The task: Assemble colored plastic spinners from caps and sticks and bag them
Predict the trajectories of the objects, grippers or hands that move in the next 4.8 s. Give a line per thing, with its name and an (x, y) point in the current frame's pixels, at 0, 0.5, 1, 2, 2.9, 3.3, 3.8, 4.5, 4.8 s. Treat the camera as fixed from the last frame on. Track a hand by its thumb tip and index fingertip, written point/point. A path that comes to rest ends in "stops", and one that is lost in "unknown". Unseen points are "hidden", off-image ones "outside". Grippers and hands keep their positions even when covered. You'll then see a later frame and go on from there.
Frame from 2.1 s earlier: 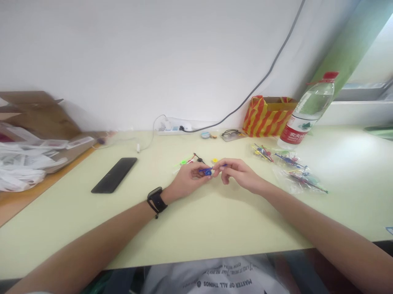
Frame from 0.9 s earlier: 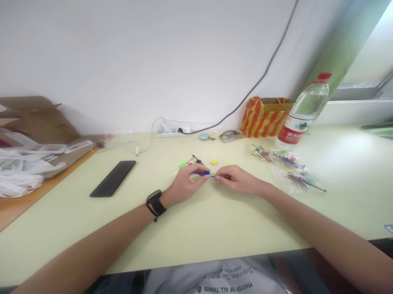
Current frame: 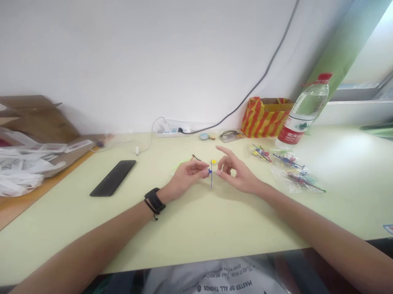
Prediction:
blue plastic spinner: (211, 172) (209, 170) (211, 173) (205, 164) (207, 171) (207, 175) (207, 169) (196, 168) (192, 166)
left hand: (208, 173)/(209, 168) (208, 171)/(208, 167) (211, 176)/(209, 170) (204, 166)/(203, 163) (208, 173)/(204, 172) (210, 182)/(206, 178) (210, 189)/(215, 182) (199, 171)/(198, 156) (195, 169)/(195, 155)
right hand: (217, 173)/(216, 150) (223, 160)/(229, 168) (213, 175)/(215, 173) (228, 157)/(232, 163) (234, 164)/(231, 164) (233, 161)/(227, 161) (229, 160)/(224, 161) stops

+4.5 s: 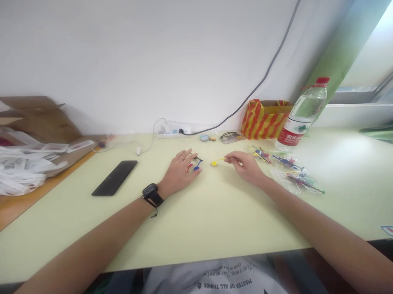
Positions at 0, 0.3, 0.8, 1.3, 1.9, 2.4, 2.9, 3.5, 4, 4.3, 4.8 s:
yellow spinner cap: (214, 163) (214, 163) (214, 163) (214, 163) (214, 163) (214, 163) (209, 168) (208, 182) (207, 182) (209, 183) (208, 185)
yellow spinner stick: (225, 163) (223, 164) (222, 166) (223, 164) (223, 164) (223, 164) (219, 168) (218, 177) stops
black plastic spinner: (198, 158) (196, 158) (196, 157) (196, 157) (197, 160) (198, 157) (200, 160) (201, 161) (203, 161) (206, 163) (210, 159)
green plastic spinner: hidden hidden hidden hidden hidden hidden hidden (186, 164) (192, 160) (193, 159) (197, 158)
red plastic spinner: hidden hidden hidden hidden hidden hidden hidden (193, 164) (200, 158) (203, 157) (203, 156)
left hand: (200, 171)/(199, 157) (196, 170)/(196, 156) (193, 167)/(199, 157) (197, 169)/(199, 165) (196, 169)/(197, 168) (198, 171)/(200, 164) (198, 170)/(201, 164) (194, 167)/(187, 157) (197, 170)/(196, 158) (197, 174)/(203, 158) (200, 173)/(197, 173)
right hand: (233, 160)/(226, 160) (232, 162)/(224, 162) (231, 167)/(224, 170) (235, 162)/(227, 163) (235, 164)/(227, 165) (236, 163)/(228, 163) (233, 171)/(226, 175) (231, 178)/(231, 183) stops

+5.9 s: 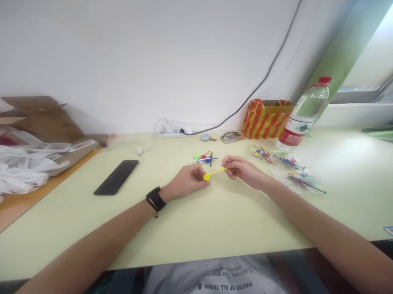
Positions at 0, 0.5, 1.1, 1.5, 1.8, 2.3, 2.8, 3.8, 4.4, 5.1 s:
yellow spinner stick: (218, 171) (217, 167) (205, 170) (205, 173) (205, 174) (208, 180) (207, 173) (212, 173) stops
left hand: (211, 185)/(206, 180) (208, 182)/(204, 174) (211, 181)/(208, 175) (213, 182)/(214, 174) (213, 177)/(213, 174) (215, 184)/(209, 181) (213, 174)/(209, 171) (210, 172)/(210, 167) (211, 173)/(211, 170) (210, 170)/(210, 169)
right hand: (227, 166)/(225, 167) (226, 166)/(223, 165) (217, 174)/(215, 174) (219, 178)/(215, 181) (217, 177)/(214, 179) (217, 174)/(214, 167) (209, 182)/(205, 169) (222, 169)/(220, 154) (219, 170)/(223, 169) (221, 173)/(222, 148)

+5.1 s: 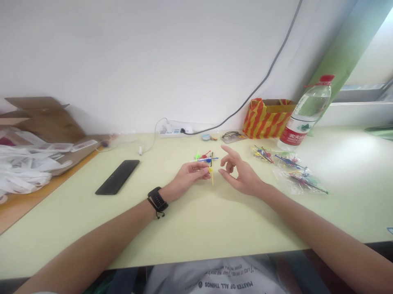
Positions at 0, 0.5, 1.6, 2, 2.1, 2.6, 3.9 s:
yellow spinner cap: (211, 171) (211, 171) (210, 171) (210, 170) (207, 168) (189, 151) (181, 153)
yellow spinner stick: (212, 176) (213, 174) (211, 172) (210, 171) (208, 169) (190, 152) (182, 154)
left hand: (210, 170)/(210, 169) (211, 171)/(210, 169) (211, 172)/(211, 170) (209, 170)/(209, 168) (207, 168)/(207, 166) (187, 151)/(188, 149) (181, 155)/(181, 152)
right hand: (222, 173)/(222, 148) (222, 167)/(232, 178) (222, 168)/(231, 181) (219, 178)/(224, 183) (220, 178)/(224, 183) (224, 179)/(224, 182) (225, 180)/(225, 184)

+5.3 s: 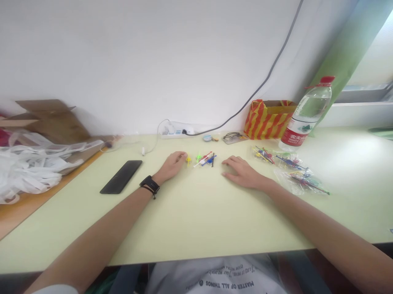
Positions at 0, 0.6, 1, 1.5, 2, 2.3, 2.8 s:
blue plastic spinner: (210, 161) (210, 160) (214, 170) (214, 177) (219, 186) stops
yellow spinner cap: (189, 159) (199, 152) (204, 171) (204, 170) (205, 179) (205, 185) (205, 185)
yellow spinner stick: (189, 161) (198, 165) (205, 168) (203, 174) (201, 181) (199, 186) (199, 186)
black plastic spinner: (213, 160) (213, 160) (215, 166) (218, 177) (227, 187) stops
green plastic spinner: (198, 158) (204, 165) (207, 168) (209, 167) (213, 181) stops
red plastic spinner: (205, 157) (205, 155) (212, 164) (216, 171) (222, 180) stops
white plastic spinner: (202, 162) (203, 161) (209, 172) (206, 179) (214, 186) (210, 191) (210, 191)
left hand: (188, 159)/(188, 156) (206, 156)/(203, 152) (217, 179)/(216, 159) (218, 173)/(217, 156) (227, 201)/(235, 182) (210, 167)/(217, 159) (191, 147)/(196, 138)
right hand: (224, 175)/(222, 167) (208, 171)/(212, 146) (211, 178)/(209, 156) (220, 164)/(216, 151) (215, 148)/(213, 144) (211, 143)/(211, 139) (220, 149)/(217, 146)

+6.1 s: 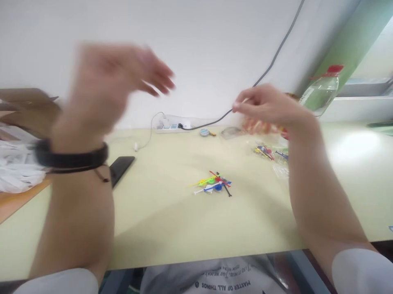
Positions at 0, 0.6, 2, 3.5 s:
clear plastic bag: hidden (202, 150) (214, 157) (209, 131)

